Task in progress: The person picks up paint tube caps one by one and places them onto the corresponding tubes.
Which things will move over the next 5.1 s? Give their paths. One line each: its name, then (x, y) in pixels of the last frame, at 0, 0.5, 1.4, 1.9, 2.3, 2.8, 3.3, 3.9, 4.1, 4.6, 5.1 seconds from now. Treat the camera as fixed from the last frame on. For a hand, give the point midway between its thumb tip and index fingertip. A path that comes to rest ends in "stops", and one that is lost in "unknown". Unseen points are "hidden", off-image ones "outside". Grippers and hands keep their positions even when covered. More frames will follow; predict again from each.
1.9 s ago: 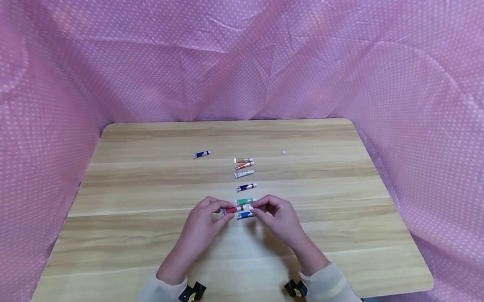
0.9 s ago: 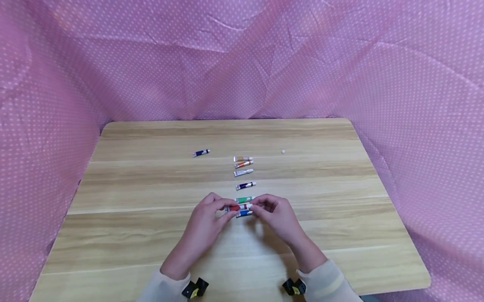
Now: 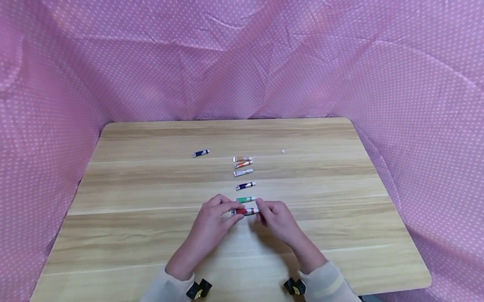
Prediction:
red paint tube: (243, 211) (241, 208) (244, 210) (246, 213) (245, 218) (246, 224) stops
small white cap: (256, 211) (255, 208) (257, 208) (258, 209) (260, 214) (257, 221) stops
left hand: (240, 212) (239, 210) (243, 213) (244, 214) (245, 221) (244, 225) (242, 227) (243, 227) (238, 223) (216, 200) (204, 183)
right hand: (254, 209) (252, 206) (254, 207) (255, 208) (265, 184) (281, 154) (285, 146) (281, 149) stops

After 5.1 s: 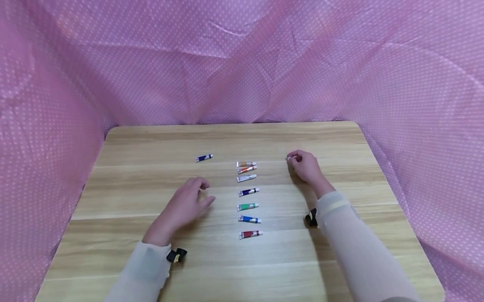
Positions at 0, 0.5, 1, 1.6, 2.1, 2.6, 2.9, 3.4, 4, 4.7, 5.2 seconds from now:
dark blue paint tube: (204, 158) (204, 158) (204, 158) (205, 160) (206, 160) (204, 162) (205, 162) (209, 171) (225, 196) (240, 204) (240, 205)
small white cap: (287, 159) (293, 164) (309, 175) (315, 191) (317, 199) (312, 200) (305, 197) (293, 193) (274, 197) (256, 202) (253, 204)
left hand: (208, 192) (199, 175) (195, 164) (202, 158) (202, 160) (201, 162) (202, 163) (207, 172) (222, 196) (237, 205) (238, 206)
right hand: (285, 158) (289, 162) (302, 171) (309, 187) (312, 195) (306, 197) (300, 194) (289, 190) (270, 195) (253, 200) (251, 202)

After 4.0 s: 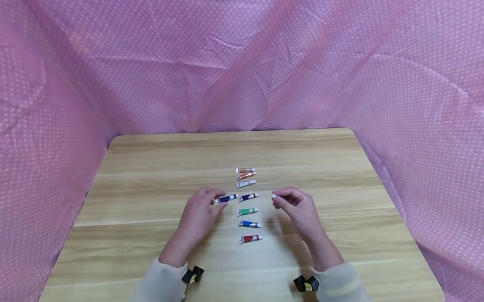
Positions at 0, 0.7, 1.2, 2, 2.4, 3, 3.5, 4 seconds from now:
dark blue paint tube: (226, 199) (241, 205) (241, 206) (246, 211) (248, 211) (252, 213) (252, 216) (252, 242)
small white cap: (274, 196) (257, 202) (254, 204) (259, 209) (262, 209) (265, 211) (265, 212) (265, 241)
left hand: (223, 199) (238, 207) (239, 208) (244, 211) (246, 212) (251, 215) (250, 217) (250, 243)
right hand: (270, 196) (253, 202) (251, 204) (258, 206) (259, 210) (263, 212) (264, 210) (274, 202)

